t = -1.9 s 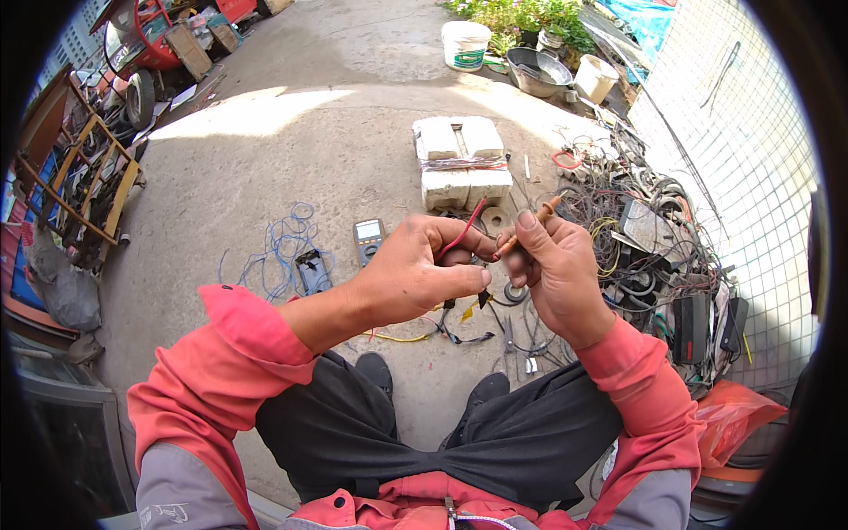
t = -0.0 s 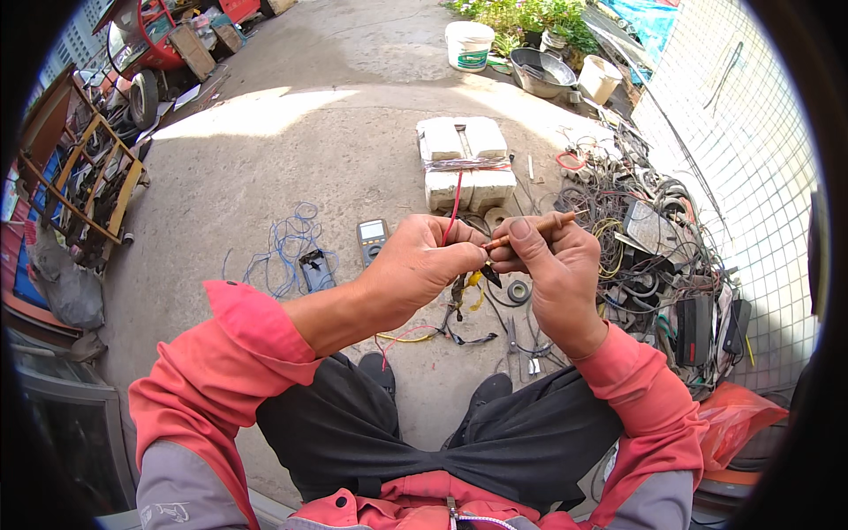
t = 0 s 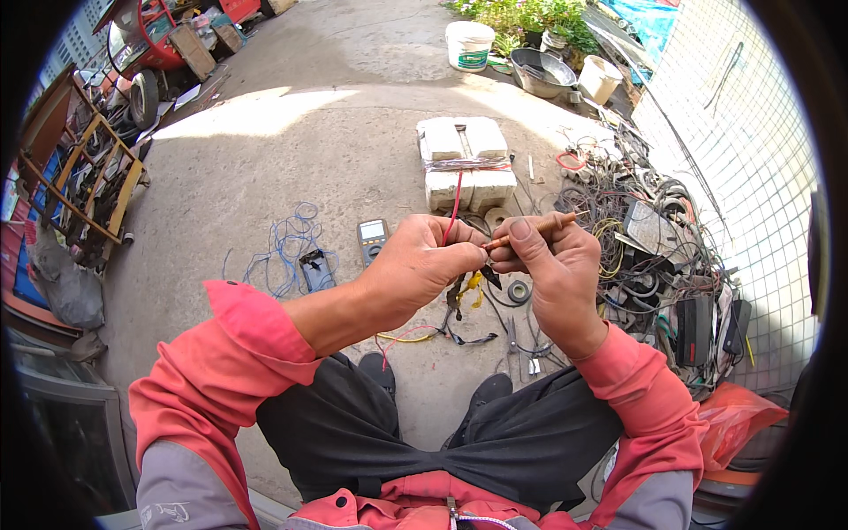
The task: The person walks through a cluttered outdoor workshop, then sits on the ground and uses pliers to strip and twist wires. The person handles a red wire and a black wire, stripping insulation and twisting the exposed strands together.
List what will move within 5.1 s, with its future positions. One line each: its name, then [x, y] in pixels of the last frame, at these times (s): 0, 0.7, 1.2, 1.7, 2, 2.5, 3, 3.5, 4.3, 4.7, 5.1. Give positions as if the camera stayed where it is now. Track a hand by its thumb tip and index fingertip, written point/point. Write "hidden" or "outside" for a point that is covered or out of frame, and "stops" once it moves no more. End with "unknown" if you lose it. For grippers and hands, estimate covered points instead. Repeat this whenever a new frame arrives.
orange test probe: [533, 231] [524, 240] [525, 232] [523, 234] [521, 237] [517, 240] [513, 238] [513, 237] [521, 238] stops
red wire: [452, 223] [438, 222] [441, 221] [449, 226] [452, 227] [455, 229] [457, 228] [461, 229] [466, 230] [467, 231] [471, 238]
yellow wire with loose black and yellow tape: [466, 289] [454, 294] [453, 293] [460, 295] [460, 295] [458, 301] [461, 298] [467, 300] [475, 304] [476, 306] [482, 318]
left hand: [486, 257]/[488, 252] [474, 261]/[479, 256] [481, 261]/[484, 258] [488, 264]/[487, 263] [492, 267]/[491, 266] [496, 271]/[493, 267] [505, 268]/[504, 261] [505, 270]/[506, 265] [501, 265]/[503, 275] [499, 265]/[507, 275] [491, 283]/[494, 273]
right hand: [520, 223]/[508, 232] [503, 237]/[501, 239] [515, 222]/[498, 235] [519, 221]/[502, 237] [517, 224]/[503, 240] [518, 225]/[504, 241] [520, 220]/[508, 239] [519, 219]/[510, 240] [516, 220]/[523, 251] [517, 223]/[526, 250] [513, 225]/[530, 255]

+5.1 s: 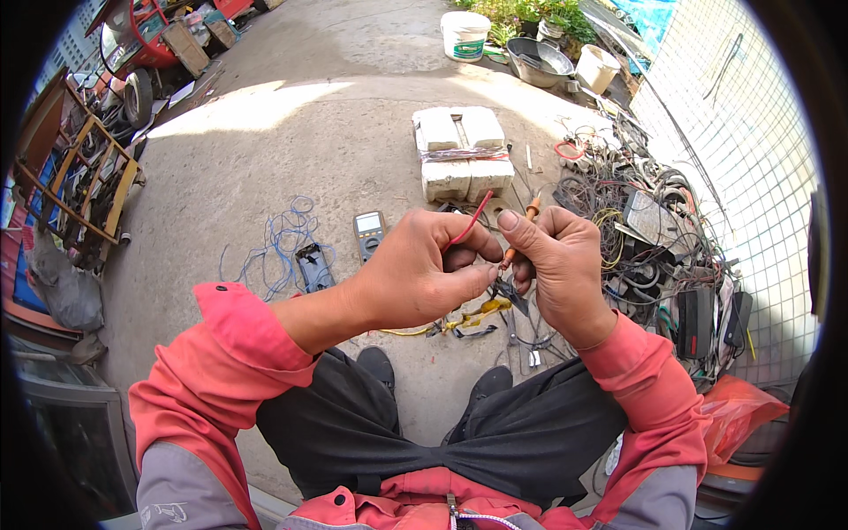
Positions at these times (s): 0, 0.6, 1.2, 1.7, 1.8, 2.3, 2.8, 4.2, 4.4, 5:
red wire: [468, 229] [480, 275] [483, 281] [477, 265] [471, 255] [461, 231] [463, 230] [449, 217] stops
yellow wire with loose black and yellow tape: [480, 313] [492, 300] [491, 308] [481, 325] [480, 322] [484, 306] [475, 308] [486, 297] stops
left hand: [489, 276]/[492, 266] [487, 277]/[491, 271] [480, 282]/[483, 277] [486, 288]/[489, 289] [486, 283]/[490, 284] [495, 271]/[492, 262] [488, 274]/[490, 267] [490, 257]/[497, 249] stops
right hand: [512, 216]/[529, 247] [506, 223]/[532, 256] [505, 228]/[532, 260] [509, 231]/[533, 260] [509, 227]/[530, 257] [515, 216]/[527, 241] [517, 221]/[522, 232] [528, 215]/[531, 225] stops

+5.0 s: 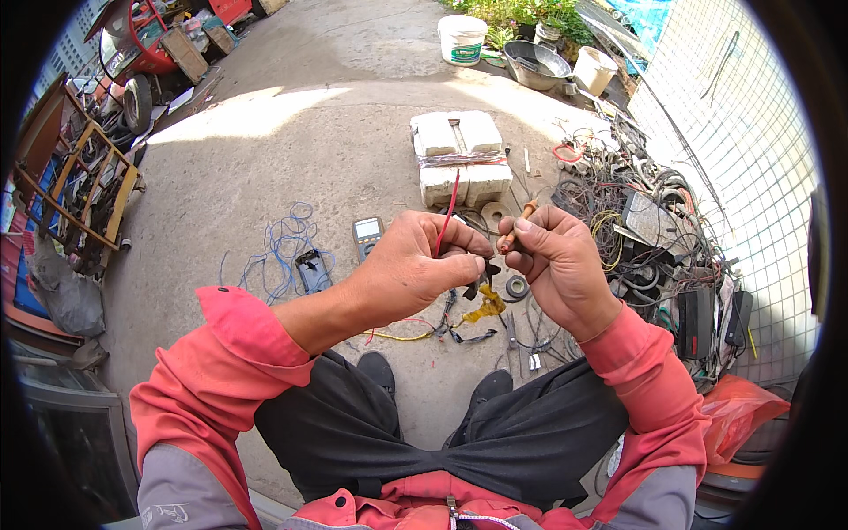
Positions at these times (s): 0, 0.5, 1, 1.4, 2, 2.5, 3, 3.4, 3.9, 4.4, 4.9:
orange test probe: [518, 225] [519, 225] [518, 223] [518, 223] [519, 223] [522, 220] [520, 227] [523, 224] [524, 221] [513, 230] [493, 268]
red wire: [447, 223] [441, 221] [441, 219] [441, 219] [442, 221] [443, 221] [445, 223] [445, 223] [448, 222] [439, 219] [459, 242]
yellow wire with loose black and yellow tape: [484, 303] [483, 305] [487, 324] [480, 325] [489, 301] [485, 303] [491, 302] [489, 303] [479, 306] [479, 297] [481, 321]
left hand: [486, 265]/[491, 255] [485, 253]/[485, 251] [476, 243]/[479, 253] [475, 243]/[476, 255] [486, 254]/[487, 254] [487, 263]/[486, 255] [488, 263]/[487, 257] [488, 263]/[487, 257] [490, 265]/[490, 260] [482, 242]/[486, 252] [496, 286]/[498, 242]
right hand: [526, 220]/[531, 230] [527, 218]/[532, 227] [524, 217]/[528, 223] [524, 215]/[528, 225] [527, 217]/[530, 222] [529, 216]/[531, 221] [525, 216]/[525, 223] [526, 213]/[526, 224] [525, 212]/[527, 224] [519, 219]/[518, 225] [492, 238]/[492, 250]

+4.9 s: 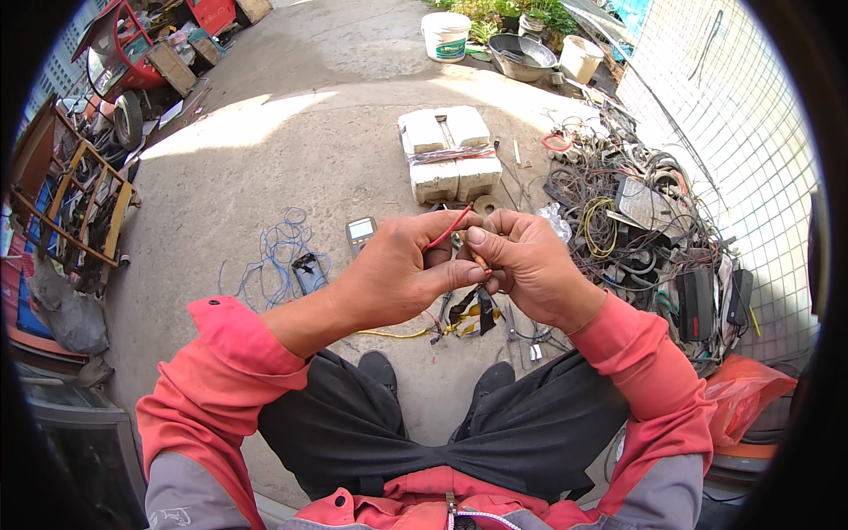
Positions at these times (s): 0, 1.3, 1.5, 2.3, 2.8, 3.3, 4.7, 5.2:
orange test probe: [480, 258] [453, 229] [453, 229] [458, 229] [459, 234] [459, 238] [434, 250] [435, 248]
red wire: [444, 235] [413, 209] [413, 209] [418, 216] [418, 223] [417, 221] [403, 252] [411, 251]
yellow wire with loose black and yellow tape: [470, 311] [449, 273] [456, 284] [460, 280] [459, 274] [458, 280] [467, 274] [464, 272]
left hand: [483, 276]/[483, 232] [460, 227]/[444, 240] [461, 226]/[447, 245] [464, 241]/[452, 241] [462, 246]/[449, 235] [461, 248]/[448, 238] [428, 256]/[425, 241] [434, 255]/[424, 243]
right hand: [476, 228]/[478, 241] [494, 233]/[473, 239] [502, 218]/[476, 234] [514, 205]/[489, 230] [510, 210]/[489, 230] [521, 209]/[498, 217] [516, 362]/[527, 351] [527, 351]/[532, 348]

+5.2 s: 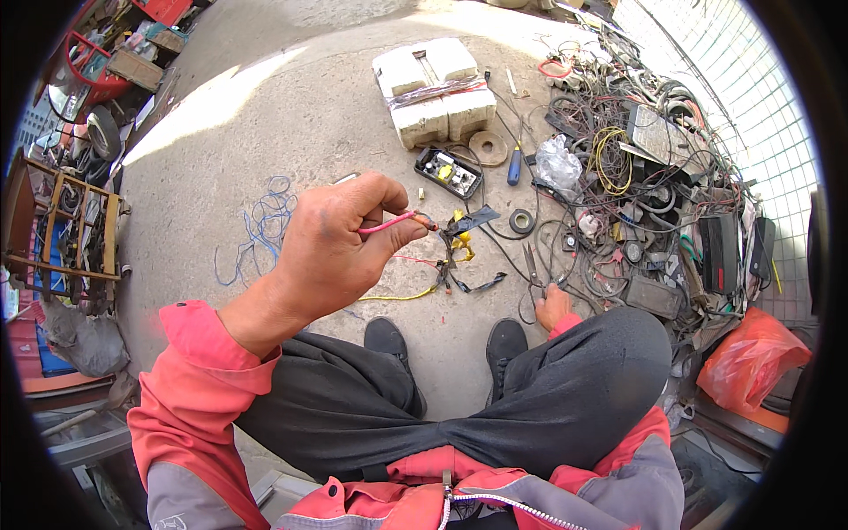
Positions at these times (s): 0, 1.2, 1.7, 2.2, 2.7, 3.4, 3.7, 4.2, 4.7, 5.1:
orange test probe: [415, 217] hidden [405, 177] [400, 185] [401, 185] [400, 187] [398, 181] [361, 152] [370, 153] [375, 159]
red wire: [384, 225] [412, 248] [383, 253] [351, 186] [354, 179] [345, 177] [340, 172] [320, 163] stops
yellow wire with loose black and yellow tape: [454, 244] [443, 284] [455, 267] [441, 272] [438, 280] [434, 285] [432, 279] [425, 248] [434, 249] [436, 260]
metal scissors: [534, 280] [408, 197] [507, 139] [471, 161] [460, 173] [483, 162] [481, 161] [421, 261] [446, 258] [456, 264]
left hand: [414, 226]/[399, 213] [431, 244]/[410, 222] [430, 230]/[403, 214] [418, 181]/[427, 218] [416, 180]/[431, 222] [410, 179]/[431, 218] [406, 171]/[429, 210] [382, 152]/[406, 186] [383, 148]/[411, 184] [390, 154]/[418, 192]
right hand: [543, 299]/[548, 296] [460, 244]/[487, 227] [479, 213]/[497, 205] [465, 227]/[488, 222] [463, 235]/[483, 227] [461, 233]/[479, 222] [458, 220]/[480, 216] [476, 272]/[526, 212] [473, 275]/[526, 212] [477, 269]/[526, 225]

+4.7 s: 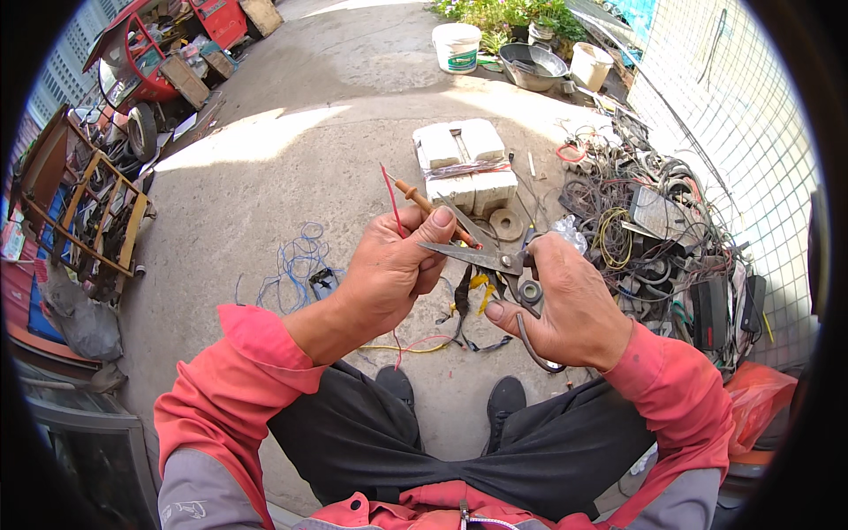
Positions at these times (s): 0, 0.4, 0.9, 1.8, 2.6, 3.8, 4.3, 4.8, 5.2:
left hand: [447, 211]/[461, 240] [452, 216]/[466, 246] [449, 218]/[456, 242] [449, 214]/[444, 240] [441, 207]/[454, 228] [443, 212]/[451, 236] [438, 200]/[446, 230] [437, 206]/[453, 240] [437, 207]/[456, 235]
right hand: [497, 312]/[538, 269] [499, 310]/[537, 279] [503, 306]/[534, 286] [500, 294]/[528, 289] [495, 300]/[510, 304] [499, 299]/[520, 296] [502, 288]/[530, 285] [493, 308]/[510, 316] [491, 303]/[514, 303]

